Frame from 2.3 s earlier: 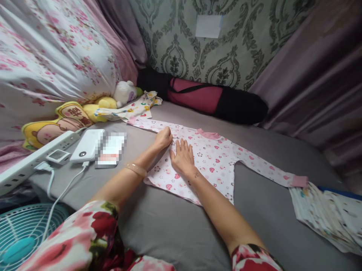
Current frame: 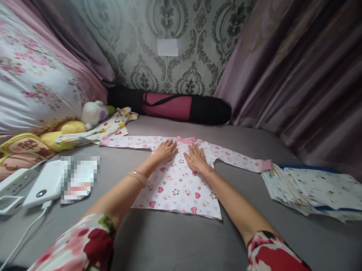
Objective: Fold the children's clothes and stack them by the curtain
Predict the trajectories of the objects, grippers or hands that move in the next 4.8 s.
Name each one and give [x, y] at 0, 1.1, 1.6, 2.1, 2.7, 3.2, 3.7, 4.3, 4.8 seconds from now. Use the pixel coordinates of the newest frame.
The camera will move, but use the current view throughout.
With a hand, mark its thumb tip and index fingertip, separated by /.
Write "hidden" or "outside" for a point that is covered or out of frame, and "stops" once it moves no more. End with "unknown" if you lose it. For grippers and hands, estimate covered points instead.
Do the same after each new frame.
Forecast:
pink patterned long-sleeve child's shirt: [180, 175] [180, 175] [182, 173] [188, 173] [194, 172] [186, 173] [180, 174] stops
left hand: [177, 150]/[177, 144] [181, 148]/[181, 141] [210, 149]/[213, 151] [214, 152]/[214, 149] [220, 160]/[216, 146] [200, 146]/[199, 141] [166, 131]/[173, 137] [168, 141]/[166, 133] [169, 146]/[169, 144]
right hand: [185, 153]/[189, 146] [231, 152]/[228, 150] [260, 163]/[260, 161] [268, 144]/[271, 143] [239, 124]/[242, 123] unknown

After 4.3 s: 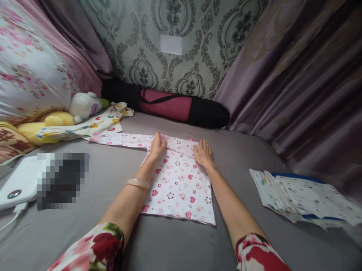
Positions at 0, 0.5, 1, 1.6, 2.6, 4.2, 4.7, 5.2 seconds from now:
left hand: [165, 142]/[162, 132] [165, 146]/[165, 145] [105, 173]/[104, 168] [77, 178]/[78, 178] [132, 171]/[132, 172] unknown
right hand: [195, 146]/[200, 141] [191, 148]/[198, 142] [175, 155]/[177, 148] [162, 142]/[166, 136] [140, 143]/[145, 137] [145, 147]/[156, 136] [149, 146]/[156, 135] [192, 147]/[191, 146]

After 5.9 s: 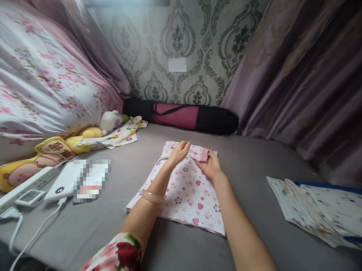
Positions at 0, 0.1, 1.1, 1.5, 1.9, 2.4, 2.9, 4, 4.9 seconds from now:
left hand: [189, 145]/[190, 147] [172, 155]/[175, 148] [160, 159]/[164, 156] [161, 160]/[164, 158] [161, 150]/[163, 149] [179, 153]/[180, 147] [179, 153]/[178, 147] [184, 153]/[184, 146] unknown
right hand: [210, 149]/[201, 148] [209, 149]/[202, 148] [208, 159]/[204, 158] [211, 162]/[207, 162] [208, 159]/[204, 160] [180, 156]/[183, 148] [194, 157]/[204, 152] [195, 152]/[199, 145] [201, 157]/[204, 150]

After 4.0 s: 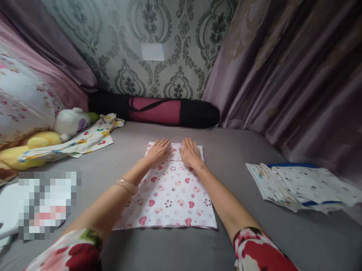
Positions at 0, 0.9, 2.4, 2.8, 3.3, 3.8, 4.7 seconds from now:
pink patterned long-sleeve child's shirt: [171, 183] [171, 183] [171, 183] [171, 183] [170, 183] [170, 183] [171, 160]
right hand: [181, 148]/[185, 141] [188, 153]/[190, 145] [213, 239]/[201, 219] [217, 233]/[205, 221] [219, 229]/[206, 220] [218, 223]/[208, 218] [209, 156]/[206, 153]

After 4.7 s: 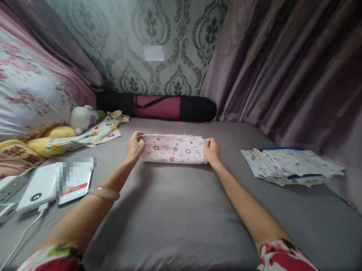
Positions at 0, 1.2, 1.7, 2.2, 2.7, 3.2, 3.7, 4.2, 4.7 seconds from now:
right hand: [207, 142]/[205, 141] [200, 138]/[201, 140] [204, 147]/[205, 150] [201, 146]/[201, 144] [178, 146]/[178, 139] [177, 144]/[177, 139] [171, 144]/[172, 137] [177, 142]/[180, 136] [183, 141]/[187, 135]

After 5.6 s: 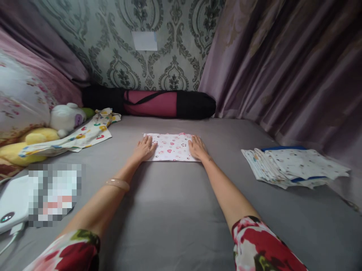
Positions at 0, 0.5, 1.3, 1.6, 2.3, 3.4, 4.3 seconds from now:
pink patterned long-sleeve child's shirt: [171, 148] [171, 148] [171, 148] [171, 148] [171, 148] [173, 148] [178, 135]
left hand: [155, 143]/[151, 138] [156, 145]/[150, 138] [174, 153]/[167, 143] [166, 145]/[164, 138] [167, 139]/[166, 134] [155, 138]/[157, 136] [153, 121]/[152, 118]
right hand: [190, 142]/[194, 137] [191, 143]/[195, 137] [177, 150]/[179, 143] [178, 143]/[180, 135] [177, 139]/[178, 134] [191, 136]/[190, 138] [206, 127]/[204, 123]

